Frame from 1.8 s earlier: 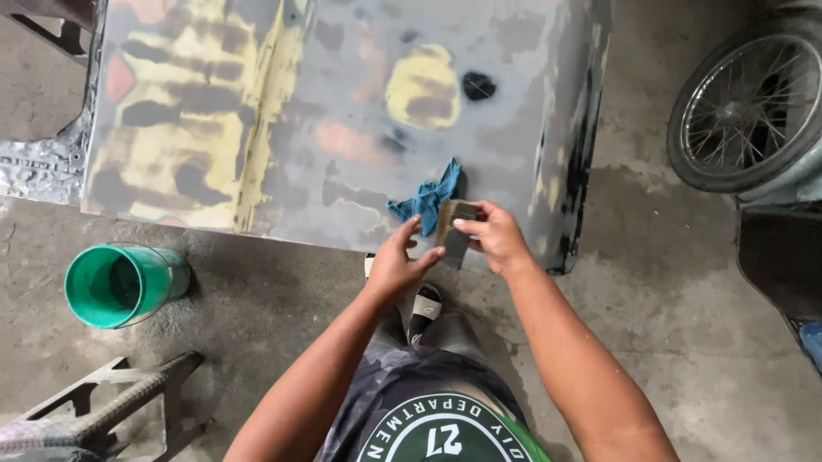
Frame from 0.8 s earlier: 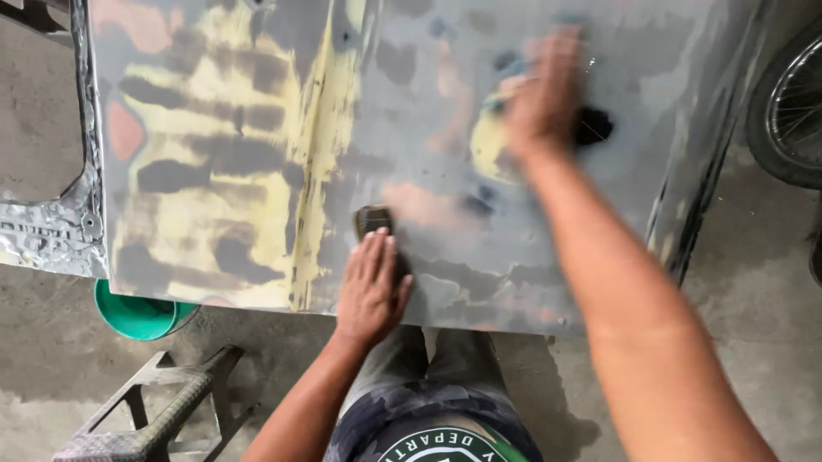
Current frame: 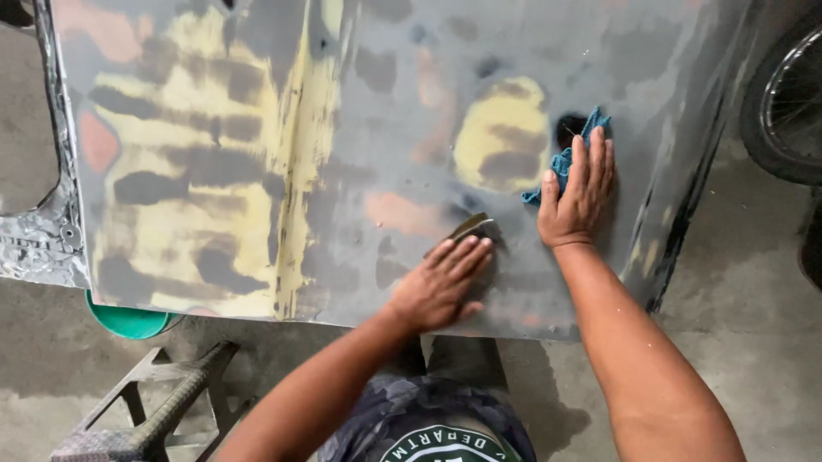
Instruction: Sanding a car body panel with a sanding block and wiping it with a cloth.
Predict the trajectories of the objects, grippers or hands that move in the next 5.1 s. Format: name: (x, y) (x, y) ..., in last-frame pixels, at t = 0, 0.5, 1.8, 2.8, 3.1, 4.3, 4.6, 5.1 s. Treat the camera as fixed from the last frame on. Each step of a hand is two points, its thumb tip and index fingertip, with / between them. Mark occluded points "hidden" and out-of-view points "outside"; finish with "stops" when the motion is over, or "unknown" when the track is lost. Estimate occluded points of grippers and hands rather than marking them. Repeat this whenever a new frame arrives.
dark sanding block wrapped in sandpaper: (467, 239) (416, 188) (349, 166) (444, 296) (342, 238) (463, 307) (348, 253) (364, 246)
blue cloth: (569, 159) (558, 160) (555, 171) (505, 228) (508, 226) (509, 228) (510, 227) (516, 228)
left hand: (483, 306)/(487, 253) (439, 244)/(428, 194) (426, 217)/(394, 175) (477, 362)/(455, 302) (407, 275)/(368, 238) (487, 352)/(459, 299) (417, 275)/(360, 244) (428, 279)/(381, 240)
right hand: (548, 173)/(579, 137) (539, 176)/(566, 139) (537, 183)/(561, 150) (488, 244)/(504, 209) (492, 241)/(510, 206) (493, 244)/(510, 208) (499, 243)/(512, 208) (508, 240)/(519, 206)

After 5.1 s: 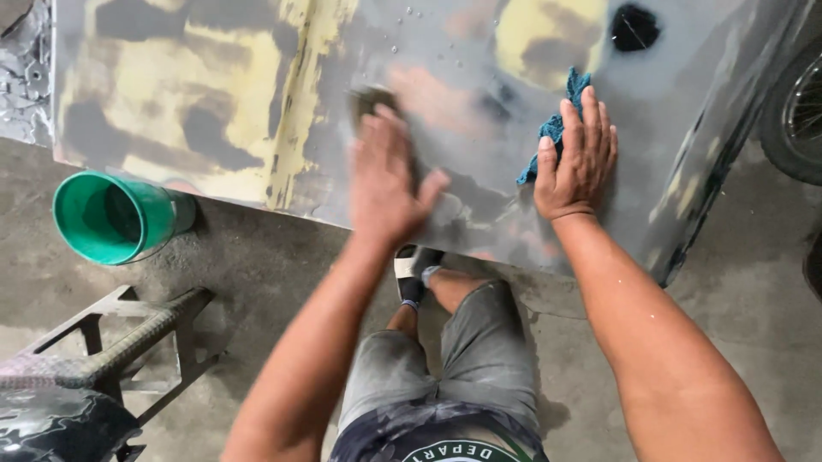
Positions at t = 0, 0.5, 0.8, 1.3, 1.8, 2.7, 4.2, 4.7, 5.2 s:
dark sanding block wrapped in sandpaper: (378, 118) (407, 176) (323, 144) (309, 170) (310, 178) (364, 204) (287, 152) (341, 134) (336, 131)
blue cloth: (557, 128) (556, 130) (557, 129) (561, 131) (564, 134) (563, 135) (567, 131) (522, 59) (491, 12)
left hand: (445, 174)/(397, 118) (459, 237)/(417, 180) (405, 199)/(367, 151) (396, 219)/(344, 169) (390, 229)/(348, 179) (414, 264)/(379, 201) (368, 190)/(303, 143) (401, 195)/(353, 130) (372, 205)/(355, 141)
right hand: (546, 139)/(567, 99) (544, 141)/(566, 101) (542, 143)/(565, 103) (547, 145)/(571, 104) (549, 147)/(572, 107) (546, 149)/(569, 111) (548, 144)/(575, 105) (496, 77)/(535, 24) (462, 26)/outside

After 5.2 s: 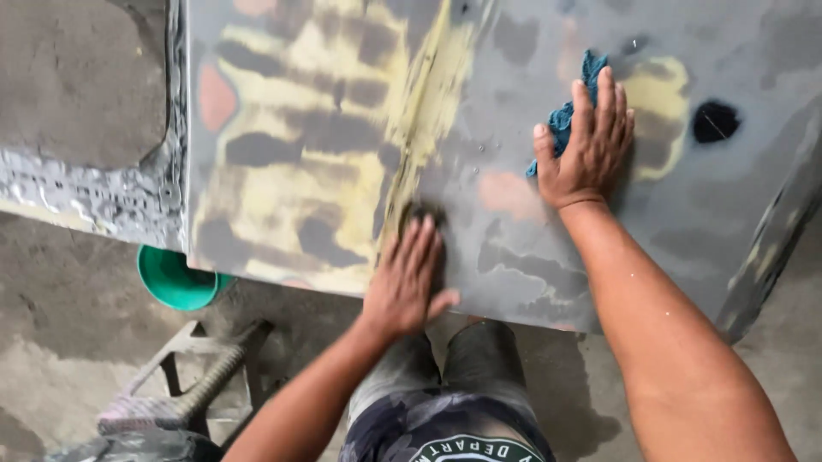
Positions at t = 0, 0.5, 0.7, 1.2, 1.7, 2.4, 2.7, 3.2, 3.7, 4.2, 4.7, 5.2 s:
dark sanding block wrapped in sandpaper: (420, 228) (430, 226) (452, 135) (451, 160) (447, 199) (485, 56) (451, 126) (388, 182) (366, 206) (352, 225) (432, 224) (484, 189)
blue cloth: (568, 115) (574, 125) (574, 131) (577, 127) (580, 127) (580, 137) (584, 139) outside (549, 168) (463, 180) (726, 271) (734, 197)
left hand: (461, 298)/(437, 234) (460, 299)/(442, 233) (488, 205)/(470, 137) (478, 235)/(465, 168) (471, 270)/(460, 205) (517, 136)/(502, 69) (482, 203)/(465, 141) (429, 246)/(402, 189) (405, 259)/(377, 206) (396, 273)/(368, 225) (468, 280)/(447, 225) (542, 240)/(503, 185)
right hand: (539, 128)/(579, 83) (547, 137)/(586, 93) (548, 143)/(587, 98) (550, 142)/(589, 97) (552, 141)/(591, 96) (554, 148)/(589, 105) (562, 158)/(607, 119) outside (550, 211)/(547, 168) (438, 230)/(443, 180) (669, 264)/(724, 251) (686, 202)/(740, 182)

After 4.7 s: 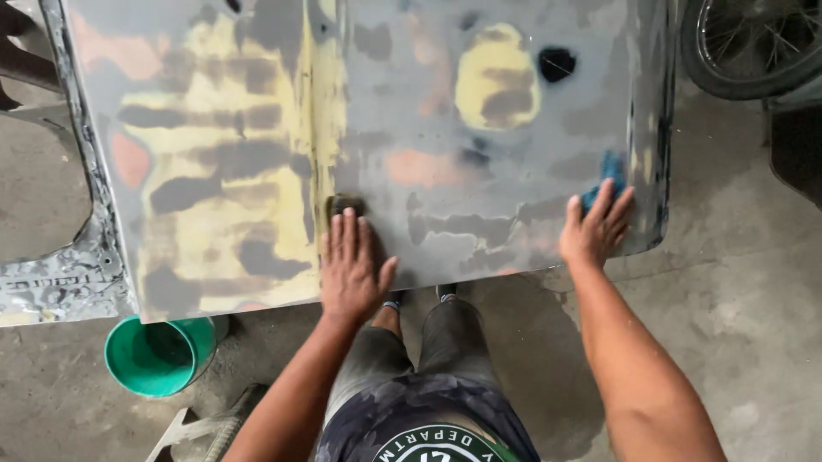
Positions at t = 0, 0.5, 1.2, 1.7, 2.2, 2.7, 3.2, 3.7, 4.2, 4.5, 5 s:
dark sanding block wrapped in sandpaper: (345, 219) (375, 178) (366, 153) (457, 224) (458, 168) (358, 81) (413, 61) (512, 99) (502, 103) (494, 66) (510, 113)
blue cloth: (604, 186) (580, 127) (572, 122) (567, 101) (563, 80) (570, 60) (575, 68) (573, 61) (568, 66) (566, 66) (576, 62)
left hand: (391, 257)/(358, 216) (438, 205)/(392, 170) (448, 197)/(419, 164) (490, 262)/(453, 217) (483, 221)/(468, 173) (441, 129)/(406, 87) (476, 102)/(431, 60) (534, 164)/(525, 115) (505, 160)/(501, 111) (524, 130)/(501, 77) (514, 176)/(512, 118)
right hand: (563, 196)/(596, 171) (550, 142)/(580, 114) (540, 144)/(573, 112) (537, 128)/(564, 90) (531, 110)/(559, 71) (536, 95)/(568, 56) (540, 92)/(571, 55) (546, 87)/(570, 54) stops

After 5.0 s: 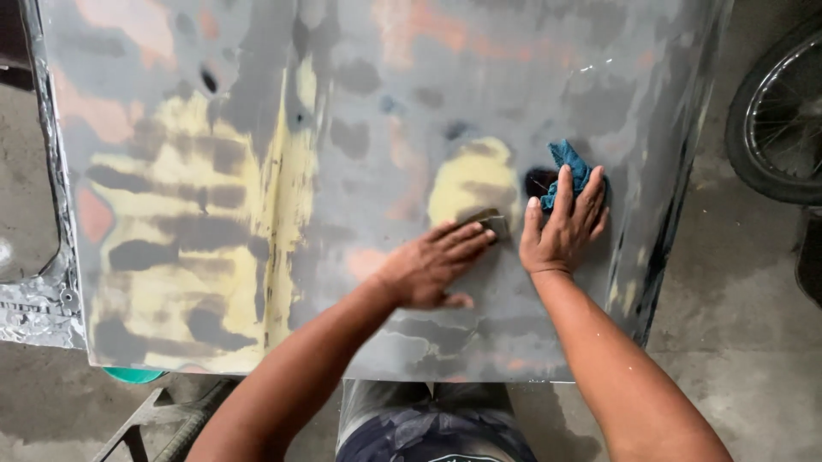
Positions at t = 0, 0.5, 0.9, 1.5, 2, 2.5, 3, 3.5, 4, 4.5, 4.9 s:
dark sanding block wrapped in sandpaper: (480, 228) (461, 134) (404, 229) (318, 294) (312, 297) (335, 310) (357, 323) (358, 323) (361, 319) (355, 312) (324, 284)
blue cloth: (569, 176) (567, 175) (570, 175) (357, 183) (557, 99) (490, 317) (460, 295) (436, 305) (430, 313) (480, 235) (421, 275)
left hand: (470, 303)/(483, 233) (465, 199)/(465, 137) (425, 297)/(414, 239) (375, 328)/(332, 295) (373, 329)/(328, 294) (378, 351)/(348, 308) (381, 374)/(372, 328) (383, 377)/(375, 329) (387, 375)/(377, 325) (391, 362)/(369, 315) (368, 320)/(337, 281)
right hand: (531, 199)/(567, 166) (535, 201)/(568, 167) (536, 200)/(570, 166) (358, 240)/(336, 204) (519, 143)/(540, 101) (502, 335)/(494, 317) (529, 318)/(538, 294) (458, 336)/(464, 333) (471, 349)/(486, 322) (475, 272)/(480, 232) (398, 337)/(392, 296)

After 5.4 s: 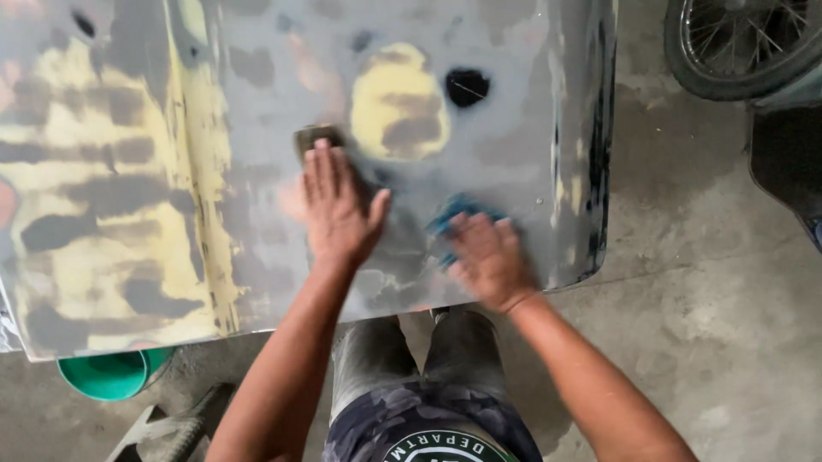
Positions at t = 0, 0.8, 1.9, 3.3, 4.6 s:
dark sanding block wrapped in sandpaper: (321, 153) (368, 239) (330, 278) (334, 224) (272, 81)
blue cloth: (465, 228) (544, 163) (534, 168) (534, 167) (511, 74)
left hand: (385, 190)/(331, 145) (414, 277)/(374, 234) (389, 282)/(341, 270) (400, 233)/(345, 212) (346, 104)/(283, 73)
right hand: (458, 261)/(456, 223) (508, 187)/(533, 155) (501, 197)/(513, 163) (502, 198)/(515, 162) (471, 101)/(492, 59)

